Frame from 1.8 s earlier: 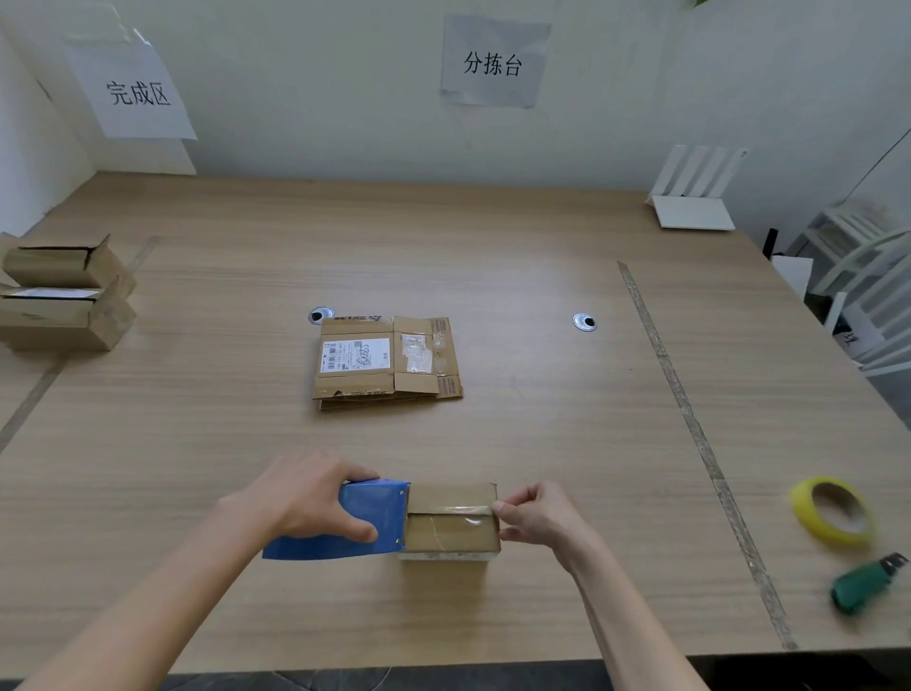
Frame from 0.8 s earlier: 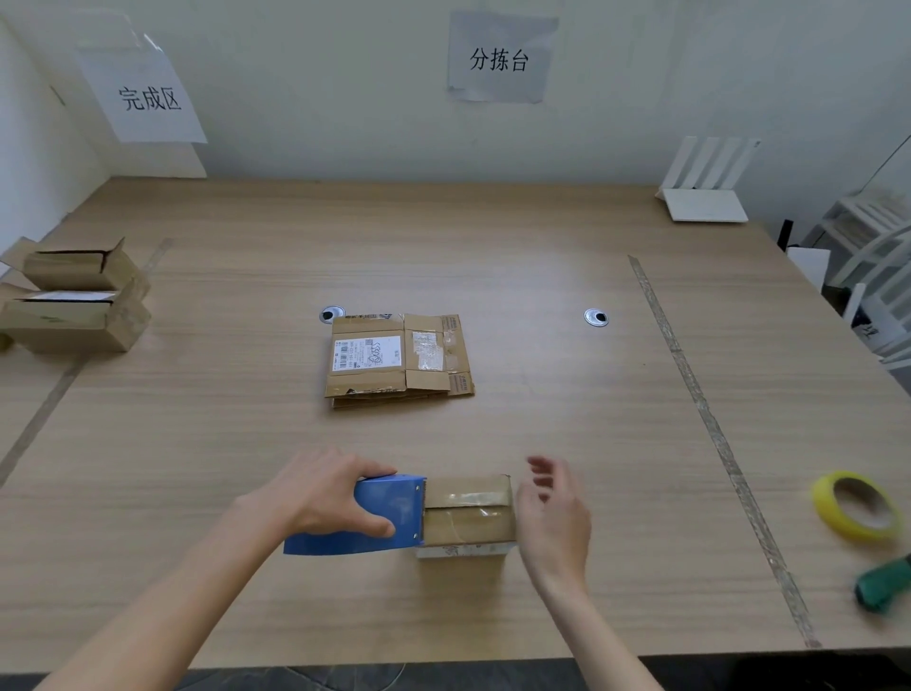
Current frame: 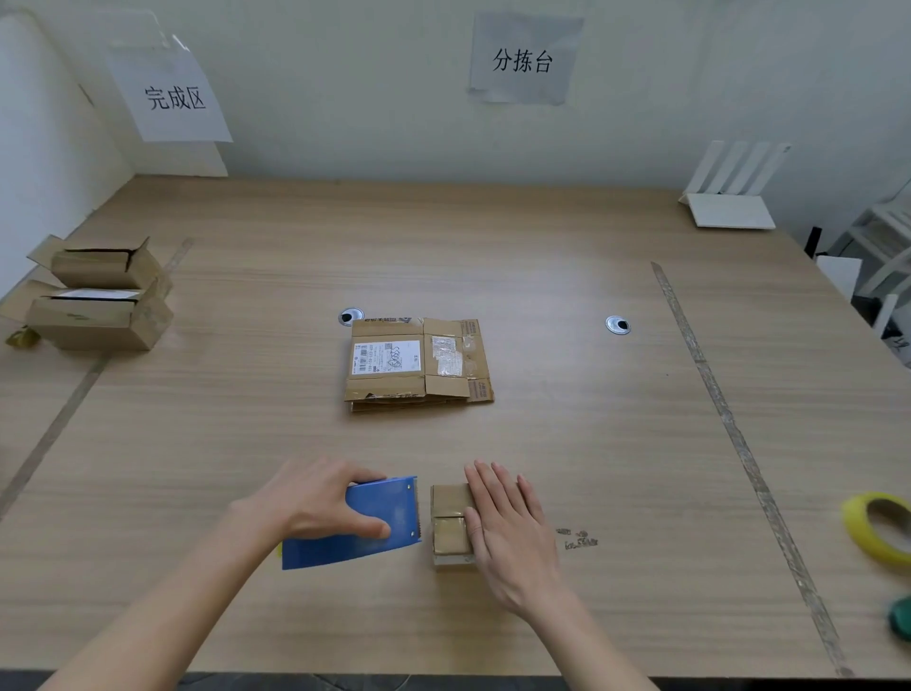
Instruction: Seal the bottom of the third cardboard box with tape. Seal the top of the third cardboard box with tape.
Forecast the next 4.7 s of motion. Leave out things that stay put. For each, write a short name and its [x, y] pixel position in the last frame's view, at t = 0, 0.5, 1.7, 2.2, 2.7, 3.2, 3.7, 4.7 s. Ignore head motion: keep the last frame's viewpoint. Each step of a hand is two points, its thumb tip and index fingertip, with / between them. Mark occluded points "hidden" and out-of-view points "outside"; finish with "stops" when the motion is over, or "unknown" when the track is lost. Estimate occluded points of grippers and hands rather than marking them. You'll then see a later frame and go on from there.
blue tape dispenser: [359, 521] [344, 525] [368, 519] [322, 536] [311, 535] [310, 523] [309, 515] [369, 530]
small taped cardboard box: [475, 524] [474, 526] [468, 525] [470, 524] [478, 526] [464, 495] [447, 488] [454, 495]
left hand: [388, 525]/[396, 485] [376, 535]/[391, 484] [405, 524]/[380, 500] [348, 539]/[333, 514] [334, 534]/[320, 509] [334, 523]/[326, 494] [337, 515]/[342, 471] [398, 540]/[416, 456]
right hand: [472, 509]/[472, 473] [469, 509]/[469, 469] [452, 507]/[460, 464] [424, 504]/[457, 476] [399, 505]/[451, 458] [440, 526]/[477, 480] [444, 494]/[456, 460] [473, 490]/[466, 490]

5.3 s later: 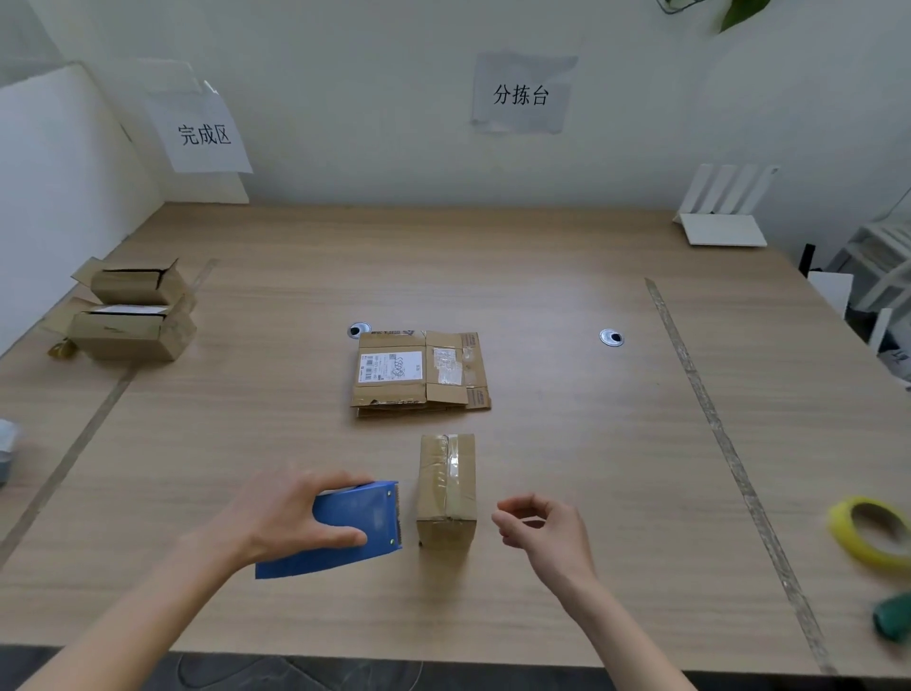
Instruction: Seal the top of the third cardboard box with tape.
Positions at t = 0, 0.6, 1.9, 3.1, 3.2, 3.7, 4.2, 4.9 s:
blue tape dispenser: [336, 529] [340, 517] [332, 515] [346, 502] [351, 504] [357, 504] [338, 512] [335, 514]
left hand: [365, 534]/[378, 483] [367, 519]/[377, 475] [358, 519]/[374, 471] [370, 505]/[369, 477] [376, 506]/[375, 478] [383, 508]/[388, 476] [364, 512]/[371, 479] [360, 513]/[367, 473]
right hand: [495, 515]/[501, 512] [481, 514]/[487, 513] [403, 498]/[409, 456] [415, 521]/[418, 478] [418, 520]/[421, 476] [434, 523]/[425, 478] [435, 521]/[427, 479] [420, 516]/[421, 512]

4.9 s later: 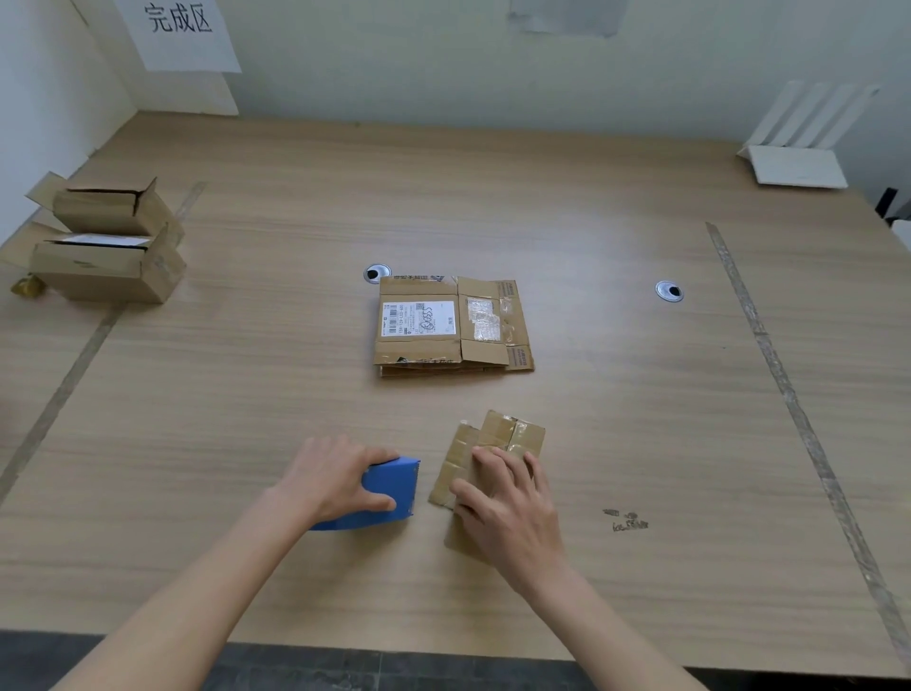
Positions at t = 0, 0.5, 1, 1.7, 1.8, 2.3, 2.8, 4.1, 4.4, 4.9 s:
blue tape dispenser: [366, 493] [367, 494] [368, 495] [368, 496] [367, 497] [365, 502] [359, 498] [465, 561] [462, 566] [470, 569]
small taped cardboard box: [492, 469] [491, 467] [490, 467] [501, 461] [505, 465] [512, 489] [516, 503] [550, 500] stops
left hand: [396, 493]/[399, 444] [396, 494]/[398, 447] [396, 496]/[400, 446] [395, 499]/[400, 452] [391, 500]/[401, 455] [392, 502]/[402, 454] [381, 507]/[398, 443] [492, 578]/[518, 491] [492, 585]/[511, 497] [496, 587]/[522, 506]
right hand: [467, 499]/[469, 495] [452, 496]/[462, 502] [451, 494]/[455, 467] [461, 501]/[498, 438] [465, 487]/[515, 434] [553, 519]/[500, 472] [547, 516]/[501, 489] [516, 537]/[495, 513] [535, 531]/[502, 528] [521, 545]/[503, 524]

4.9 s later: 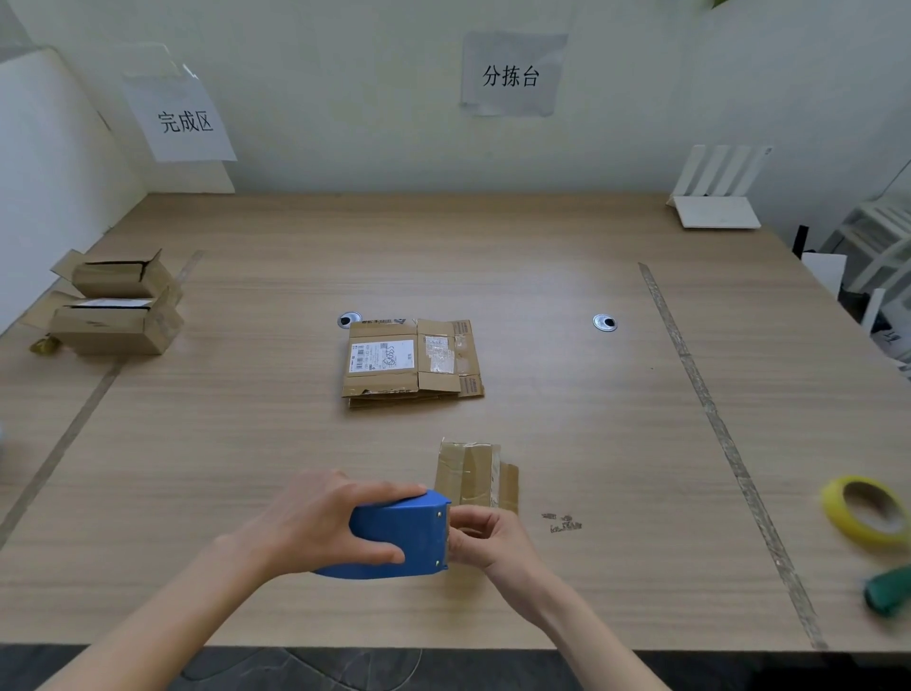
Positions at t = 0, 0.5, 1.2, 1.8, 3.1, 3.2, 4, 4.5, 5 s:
blue tape dispenser: [386, 537] [380, 532] [386, 528] [380, 524] [385, 519] [384, 519] [388, 512] [387, 507] [395, 506]
left hand: [405, 550]/[429, 489] [404, 546]/[427, 483] [404, 543]/[429, 476] [399, 536]/[421, 475] [402, 534]/[425, 470] [401, 535]/[424, 470] [403, 529]/[426, 464] [399, 523]/[423, 460] [405, 522]/[426, 458]
right hand: [430, 520]/[424, 511] [443, 520]/[429, 524] [432, 511]/[422, 501] [450, 500]/[432, 505] [433, 501]/[422, 487] [431, 500]/[417, 488] [426, 493]/[415, 477] [425, 489]/[410, 470] [425, 486]/[413, 481]

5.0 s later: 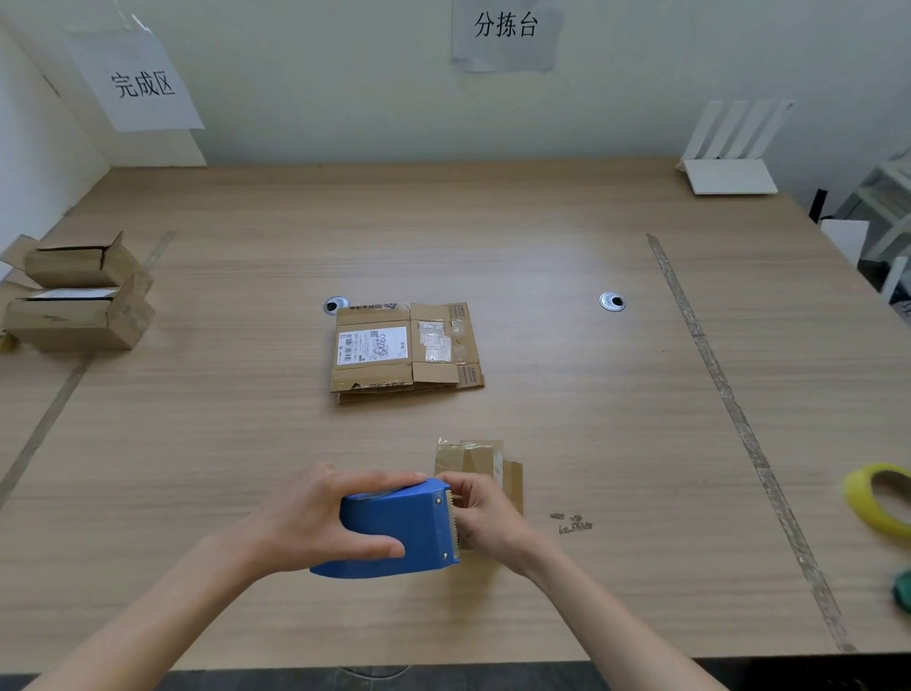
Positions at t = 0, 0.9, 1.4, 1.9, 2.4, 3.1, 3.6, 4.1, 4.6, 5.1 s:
blue tape dispenser: [389, 531] [382, 535] [380, 538] [370, 527] [346, 534] [341, 563] [343, 550] [361, 544] [373, 541] [374, 540]
left hand: [400, 549]/[423, 473] [391, 550]/[413, 474] [386, 552]/[408, 477] [378, 541]/[397, 468] [351, 551]/[377, 476] [354, 579]/[382, 513] [356, 563]/[384, 503] [376, 555]/[397, 500] [384, 552]/[409, 502] [388, 550]/[410, 501]
right hand: [422, 498]/[408, 493] [425, 516]/[422, 487] [434, 511]/[434, 513] [449, 504]/[456, 504] [486, 498]/[492, 502] [486, 557]/[488, 559] [479, 548]/[478, 545] [490, 540]/[513, 524] [502, 534]/[497, 529] [502, 520]/[518, 504]

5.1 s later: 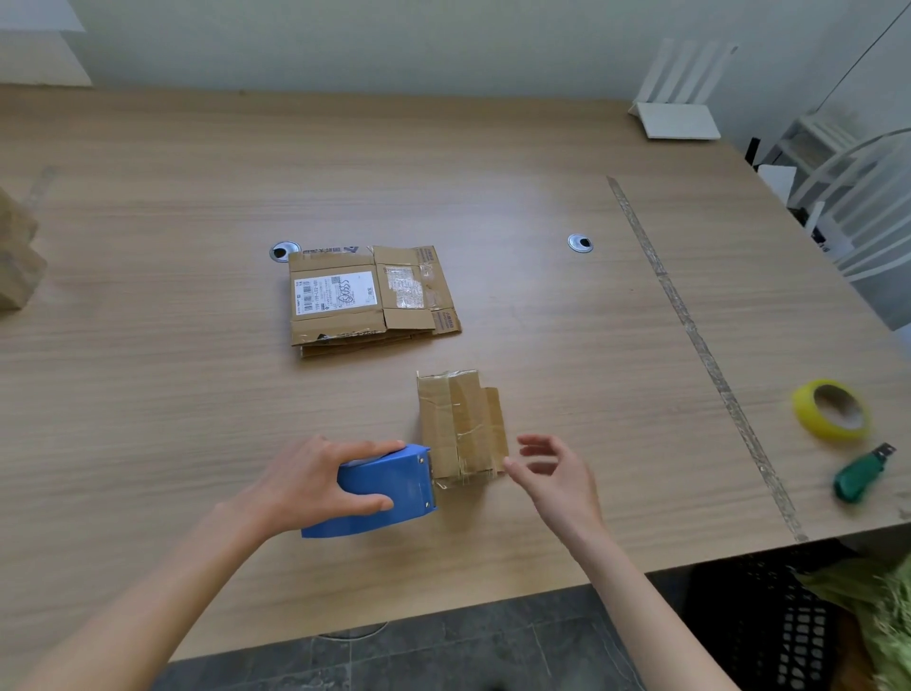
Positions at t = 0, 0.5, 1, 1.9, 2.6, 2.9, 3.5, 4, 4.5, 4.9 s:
blue tape dispenser: [373, 492] [357, 494] [360, 488] [344, 475] [370, 472] [333, 478] [319, 488] [316, 489] [295, 491] [301, 500]
small taped cardboard box: [460, 427] [462, 425] [464, 422] [472, 427] [478, 421] [478, 423] [481, 427] [489, 425] [478, 425] [477, 425]
left hand: [391, 501]/[408, 448] [374, 505]/[392, 442] [377, 496]/[394, 435] [368, 472]/[383, 421] [401, 466]/[400, 419] [360, 474]/[365, 422] [340, 481]/[346, 426] [336, 485]/[344, 428] [318, 490]/[321, 425] [315, 523]/[316, 474]
right hand: [504, 458]/[518, 442] [447, 475]/[441, 459] [451, 479]/[434, 465] [441, 478]/[438, 444] [437, 463]/[437, 429] [429, 464]/[432, 435] [437, 456]/[440, 420] [440, 457]/[449, 414] [438, 407]/[506, 357] [441, 416]/[496, 361]

